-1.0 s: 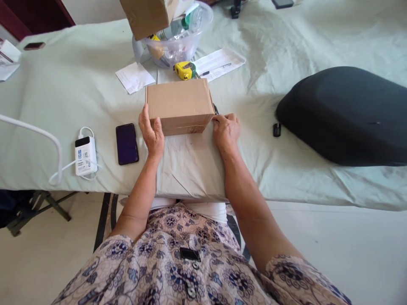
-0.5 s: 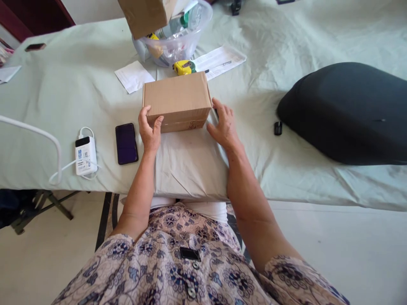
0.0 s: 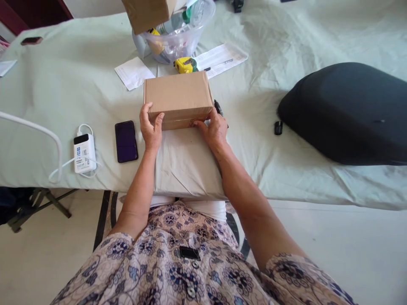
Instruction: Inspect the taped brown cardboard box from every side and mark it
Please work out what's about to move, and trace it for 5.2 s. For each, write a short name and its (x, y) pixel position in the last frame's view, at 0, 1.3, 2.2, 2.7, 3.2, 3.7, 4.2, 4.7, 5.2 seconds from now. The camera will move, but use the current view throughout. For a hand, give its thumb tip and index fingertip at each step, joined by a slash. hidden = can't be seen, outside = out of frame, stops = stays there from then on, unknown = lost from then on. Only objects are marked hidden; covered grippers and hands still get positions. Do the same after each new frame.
black marker pen: (219, 108) (214, 118) (199, 123) (231, 115) (207, 120) (211, 120) (239, 105) (225, 109) (230, 114)
left hand: (162, 114)/(151, 104) (157, 109)/(153, 100) (158, 110)/(153, 101) (157, 111)/(154, 101) (157, 111)/(154, 101) (158, 110)/(153, 101) (153, 110)/(154, 100) (144, 119)/(133, 104) (120, 141)/(118, 147)
right hand: (194, 120)/(201, 110) (210, 114)/(207, 116) (195, 120)/(194, 122) (226, 108)/(219, 112) (205, 117)/(203, 117) (208, 111)/(208, 118) (232, 107)/(235, 102) (218, 119)/(220, 114) (228, 110)/(231, 101)

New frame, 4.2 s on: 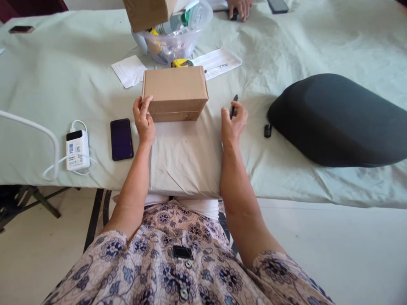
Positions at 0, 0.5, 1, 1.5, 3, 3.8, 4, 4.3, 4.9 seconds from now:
taped brown cardboard box: (174, 93) (174, 94) (174, 94) (174, 94) (174, 94) (174, 94) (174, 94) (174, 94) (178, 105)
black marker pen: (233, 107) (221, 110) (226, 114) stops
dark smartphone with purple screen: (121, 139) (121, 139) (122, 139) (132, 139) (187, 130) (123, 141) stops
left hand: (150, 109)/(151, 99) (141, 117)/(129, 101) (115, 138)/(113, 144) (119, 140)/(120, 142) (177, 133)/(171, 138) (113, 139)/(109, 136) (117, 137)/(110, 132) (145, 119)/(131, 107) (160, 117)/(141, 109)
right hand: (226, 109)/(229, 105) (213, 120)/(215, 116) (223, 112)/(225, 103) (211, 108)/(206, 109) (189, 165)/(198, 163) (190, 133)/(194, 134) (194, 127)/(198, 129) (196, 122)/(203, 105) (190, 122)/(207, 102)

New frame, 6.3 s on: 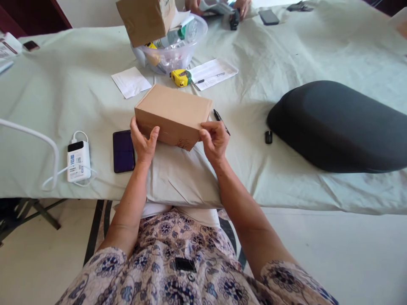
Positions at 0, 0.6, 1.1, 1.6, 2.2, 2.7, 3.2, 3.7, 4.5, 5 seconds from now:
taped brown cardboard box: (173, 117) (169, 115) (171, 115) (172, 115) (163, 115) (183, 112) (182, 109) (172, 109) (177, 106) (178, 106)
left hand: (157, 130)/(135, 115) (177, 139)/(161, 117) (173, 139)/(167, 124) (180, 147)/(169, 124) (148, 138)/(145, 121) (151, 139)/(156, 119) (147, 135)/(152, 117) (142, 127)/(156, 118) (169, 136)/(145, 116) unknown
right hand: (199, 132)/(199, 128) (176, 147)/(177, 142) (207, 118)/(206, 117) (208, 120)/(207, 122) (194, 132)/(186, 123) (221, 130)/(209, 113) (191, 139)/(212, 101) (175, 152)/(190, 115) (172, 143)/(171, 134) (172, 142)/(173, 133)

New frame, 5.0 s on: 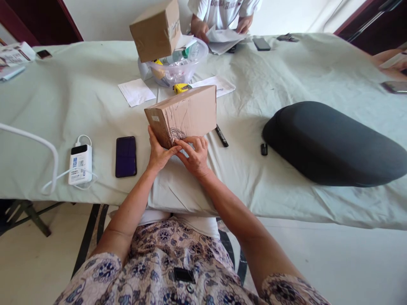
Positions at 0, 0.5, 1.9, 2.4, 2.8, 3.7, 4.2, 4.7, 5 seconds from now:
right hand: (174, 149)/(175, 141) (179, 147)/(182, 138) (211, 132)/(208, 126) (218, 130)/(212, 124) (198, 135)/(215, 124) (214, 132)/(208, 133) (207, 131)/(206, 130) (201, 141)/(201, 140) (190, 141)/(202, 136)

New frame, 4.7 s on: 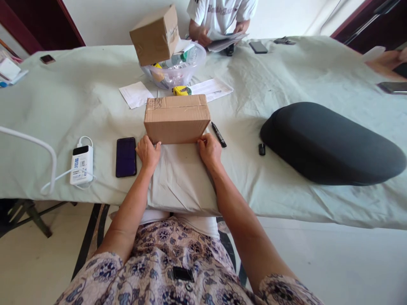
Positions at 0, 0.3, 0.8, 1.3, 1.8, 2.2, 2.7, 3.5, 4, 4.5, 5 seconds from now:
taped brown cardboard box: (177, 119) (178, 119) (175, 117) (178, 126) (177, 127) (175, 128) (173, 126) (172, 123) (174, 124) (174, 120) (177, 122)
left hand: (157, 143)/(151, 139) (166, 140)/(146, 131) (166, 138)/(143, 128) (152, 135)/(146, 129) (159, 135)/(148, 134) (155, 135)/(145, 132) (153, 134)/(144, 132) (164, 140)/(145, 132) (158, 145)/(145, 132) (157, 138)/(145, 132) (176, 142)/(144, 129)
right hand: (200, 141)/(200, 141) (188, 141)/(201, 137) (192, 137)/(200, 131) (208, 133)/(205, 131) (202, 135)/(206, 133) (205, 134)/(203, 132) (191, 138)/(199, 131) (193, 147)/(194, 137) (192, 146)/(196, 139) (195, 138)/(199, 132) (184, 139)/(205, 127)

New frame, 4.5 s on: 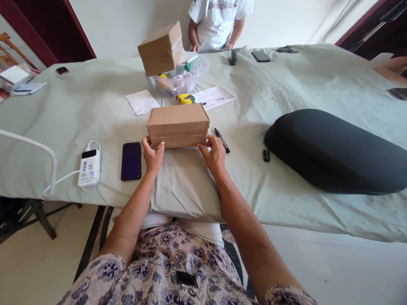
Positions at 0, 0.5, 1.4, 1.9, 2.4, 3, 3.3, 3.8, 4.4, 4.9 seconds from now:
taped brown cardboard box: (178, 125) (181, 128) (181, 125) (183, 134) (184, 136) (179, 135) (179, 135) (179, 134) (177, 131) (180, 132)
left hand: (162, 143)/(150, 136) (180, 147)/(149, 134) (154, 143)/(149, 133) (162, 143)/(151, 136) (161, 143)/(155, 140) (173, 143)/(148, 135) (171, 142)/(149, 134) (153, 140)/(149, 135) (179, 150)/(174, 137) (184, 155)/(176, 140)
right hand: (198, 144)/(203, 137) (187, 144)/(208, 133) (207, 141)/(211, 135) (216, 138)/(212, 139) (210, 140)/(216, 128) (189, 146)/(204, 137) (194, 145)/(204, 137) (210, 139)/(207, 134) (185, 154)/(182, 148) (207, 137)/(207, 133)

